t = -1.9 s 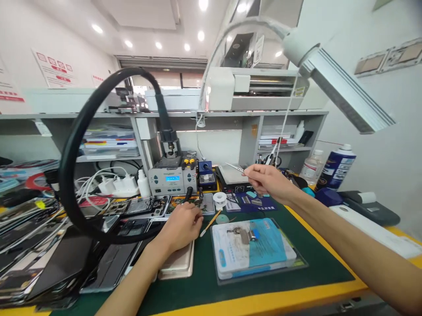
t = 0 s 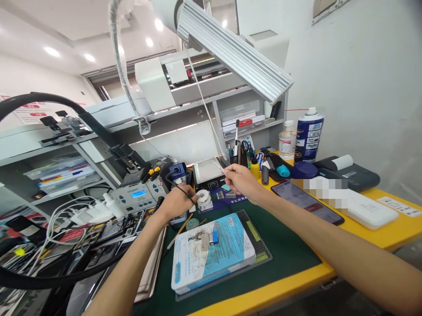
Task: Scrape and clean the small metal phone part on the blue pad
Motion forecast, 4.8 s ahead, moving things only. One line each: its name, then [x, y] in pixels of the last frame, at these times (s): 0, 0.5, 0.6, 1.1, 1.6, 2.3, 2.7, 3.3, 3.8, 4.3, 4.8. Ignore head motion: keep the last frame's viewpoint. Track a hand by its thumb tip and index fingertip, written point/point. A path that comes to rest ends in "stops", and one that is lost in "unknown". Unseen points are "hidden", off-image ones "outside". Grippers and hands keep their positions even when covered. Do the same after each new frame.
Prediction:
metal tweezers: [220, 167] [220, 167] [221, 175] [195, 211] [194, 219] [191, 224] [195, 216] [197, 230] [202, 230] [194, 227] [195, 217]
small white cleaning wipe: hidden hidden hidden [178, 208] [177, 215] [174, 218] [159, 210] [178, 218] [175, 220] [174, 220] [162, 212]
left hand: [199, 199]/[195, 194] [193, 201]/[189, 197] [185, 202]/[181, 200] [171, 207]/[176, 214] [174, 222]/[177, 225] [177, 219]/[176, 231] [156, 213]/[160, 224] [175, 224]/[184, 229] [175, 221]/[179, 230] [172, 222]/[176, 233] [159, 214]/[165, 222]
right hand: [218, 171]/[218, 171] [217, 172]/[216, 172] [215, 173]/[213, 176] [189, 216]/[207, 219] [187, 225]/[204, 234] [185, 227]/[204, 238] [195, 217]/[206, 230] [195, 230]/[203, 245] [192, 240]/[205, 248] [193, 230]/[207, 249] [196, 220]/[211, 240]

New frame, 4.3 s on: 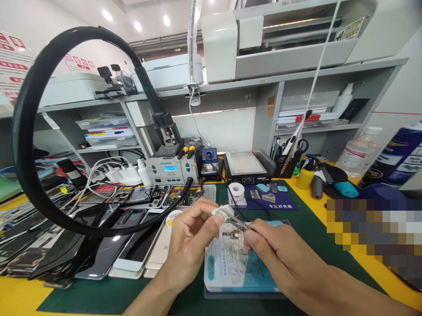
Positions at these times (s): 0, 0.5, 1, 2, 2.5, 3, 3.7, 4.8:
metal tweezers: [243, 227] [243, 215] [254, 230] [245, 223] [253, 238] [245, 233] [247, 220] [246, 228]
small white cleaning wipe: [224, 212] [209, 199] [222, 211] [224, 215] [229, 216] [225, 220] [223, 212] [230, 218]
left hand: [224, 215]/[223, 228] [209, 201]/[209, 210] [224, 218]/[228, 218] [221, 227]/[233, 220] [232, 221]/[233, 227] [229, 220]/[224, 235] [226, 213]/[226, 219] [234, 224]/[235, 227]
right hand: [244, 232]/[258, 260] [249, 220]/[259, 249] [246, 232]/[253, 250] [245, 223]/[250, 256] [245, 223]/[253, 269] [237, 236]/[248, 261] [244, 228]/[246, 247] [242, 233]/[246, 246]

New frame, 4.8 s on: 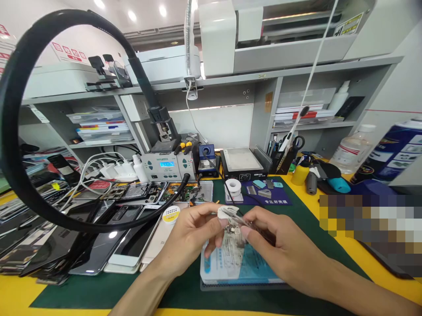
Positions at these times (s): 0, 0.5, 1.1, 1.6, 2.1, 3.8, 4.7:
metal tweezers: [243, 222] [244, 218] [248, 226] [250, 231] [256, 233] [267, 168] [264, 178]
small white cleaning wipe: [227, 212] [199, 193] [224, 212] [219, 206] [233, 218] [199, 197] hidden
left hand: [231, 218]/[232, 221] [207, 198]/[201, 210] [230, 215]/[229, 218] [227, 209]/[227, 214] [238, 225]/[236, 229] [200, 187]/[199, 185] [222, 185]/[217, 181]
right hand: [238, 227]/[242, 240] [243, 220]/[249, 240] [241, 220]/[247, 244] [244, 224]/[249, 251] [248, 229]/[257, 253] [263, 173]/[256, 188] [251, 185]/[249, 187]

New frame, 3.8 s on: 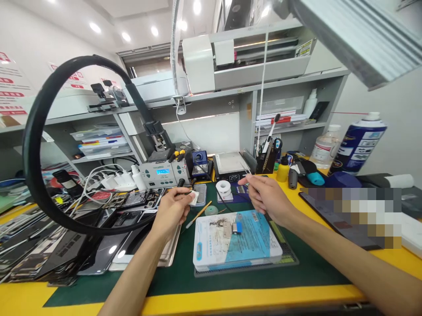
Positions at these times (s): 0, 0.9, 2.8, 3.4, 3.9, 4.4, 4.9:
metal tweezers: [246, 168] [246, 177] [244, 187] [247, 226] [250, 231] stops
small metal phone part with blue tape: [229, 228] [229, 228] [226, 198] [225, 206] [226, 210] stops
left hand: [193, 189]/[192, 188] [213, 186]/[209, 183] [163, 182]/[157, 179] [185, 213]/[188, 207] [190, 211]/[193, 206] [192, 209]/[194, 208] [191, 207]/[194, 209]
right hand: [242, 171]/[240, 185] [235, 183]/[235, 186] [231, 201]/[237, 203] [237, 212]/[235, 215] [236, 215]/[236, 218] stops

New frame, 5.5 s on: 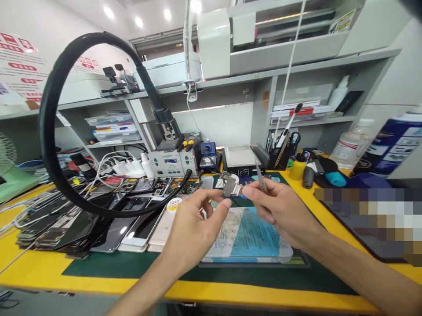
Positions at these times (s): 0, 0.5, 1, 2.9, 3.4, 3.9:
metal tweezers: [261, 180] [256, 181] [267, 176] [276, 180] [265, 196] [269, 193]
small metal phone part with blue tape: [231, 186] [229, 190] [219, 176] hidden hidden hidden
left hand: [229, 199]/[226, 201] [245, 196]/[233, 203] [228, 183]/[215, 193] unknown
right hand: [239, 188]/[248, 195] [239, 184]/[244, 201] [261, 168]/[249, 170] [259, 176]/[251, 186] [241, 196]/[246, 195] [248, 191]/[251, 192]

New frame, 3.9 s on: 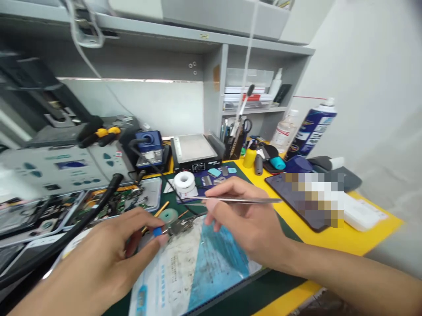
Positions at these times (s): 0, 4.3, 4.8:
metal tweezers: [231, 201] hidden [206, 243]

